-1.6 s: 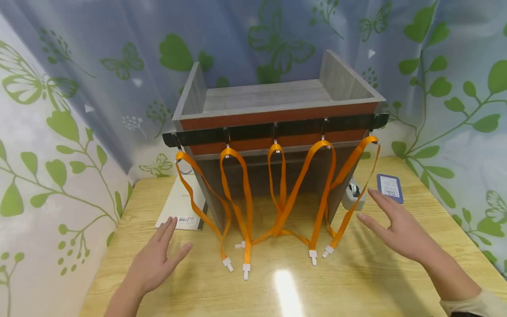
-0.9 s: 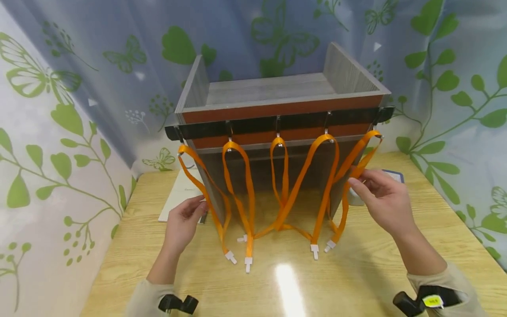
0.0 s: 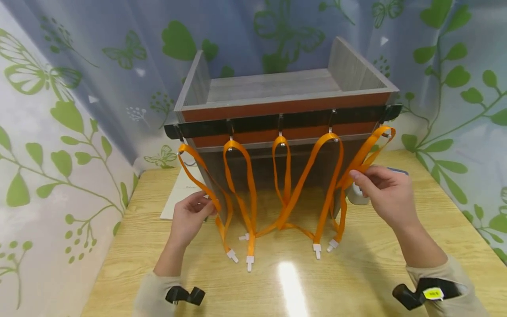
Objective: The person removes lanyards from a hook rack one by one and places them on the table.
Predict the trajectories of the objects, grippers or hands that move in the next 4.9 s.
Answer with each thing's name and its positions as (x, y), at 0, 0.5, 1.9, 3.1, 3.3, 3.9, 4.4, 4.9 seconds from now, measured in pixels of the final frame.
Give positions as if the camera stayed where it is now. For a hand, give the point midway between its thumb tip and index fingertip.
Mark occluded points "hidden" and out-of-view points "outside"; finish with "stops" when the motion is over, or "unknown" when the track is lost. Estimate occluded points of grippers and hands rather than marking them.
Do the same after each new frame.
orange lanyard with white clip: (349, 179) (385, 165) (393, 223) (385, 230) stops
orange lanyard with white clip: (316, 189) (316, 189) (316, 189) (316, 189) (316, 189) (301, 182) (332, 171) (384, 170)
right hand: (350, 176) (392, 158) (381, 229) (346, 185) (329, 182) (294, 185) (325, 176) (381, 164)

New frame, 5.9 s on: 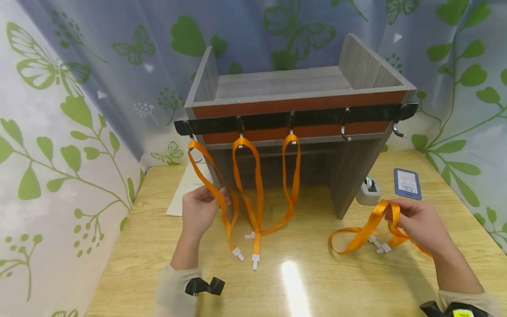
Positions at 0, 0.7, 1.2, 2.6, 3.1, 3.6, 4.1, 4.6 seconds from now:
orange lanyard with white clip: (374, 220) (354, 235) stops
orange lanyard with white clip: (291, 189) (291, 189) (291, 189) (291, 191) (284, 187) (296, 181) (341, 170) (351, 186)
right hand: (377, 206) (362, 224) (366, 222) (289, 195) (282, 195) (295, 190) (332, 177) (341, 192)

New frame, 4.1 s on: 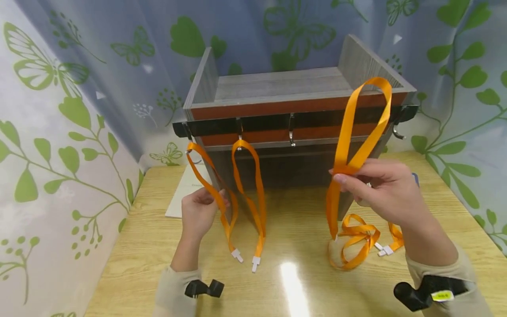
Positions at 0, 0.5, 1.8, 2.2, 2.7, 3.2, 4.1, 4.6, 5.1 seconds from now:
orange lanyard with white clip: (341, 173) (351, 188) (382, 197) (383, 181) (361, 195) (339, 223) (328, 239) stops
right hand: (332, 179) (340, 194) (360, 201) (376, 183) (363, 197) (347, 232) (334, 245) (327, 229) (319, 206)

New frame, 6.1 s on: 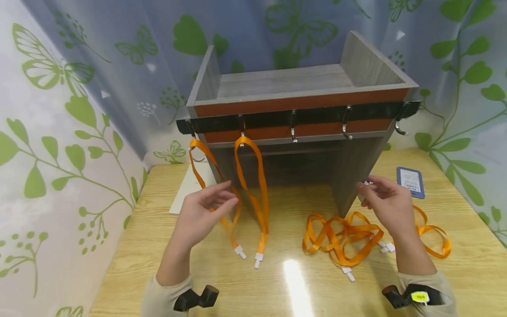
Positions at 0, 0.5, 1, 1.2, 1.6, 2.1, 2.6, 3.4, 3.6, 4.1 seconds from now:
orange lanyard with white clip: (257, 194) (264, 186) (256, 180) (257, 177) (267, 177) (281, 202) (283, 232) (289, 243) (288, 243) (283, 243)
left hand: (236, 192) (262, 180) (261, 181) (261, 181) (267, 180) (278, 202) (275, 227) (278, 232) (277, 229) (270, 226)

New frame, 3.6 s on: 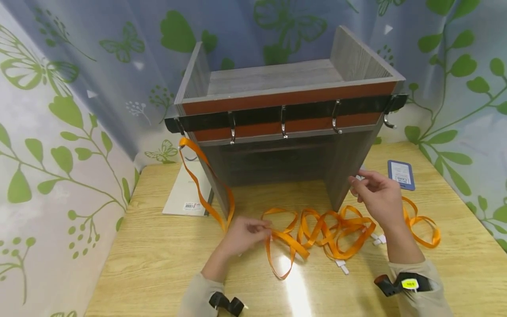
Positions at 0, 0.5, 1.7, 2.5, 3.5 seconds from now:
orange lanyard with white clip: (209, 189) (209, 189) (211, 188) (214, 180) (198, 173)
left hand: (271, 226) (264, 223) (209, 186) (218, 174) (203, 173)

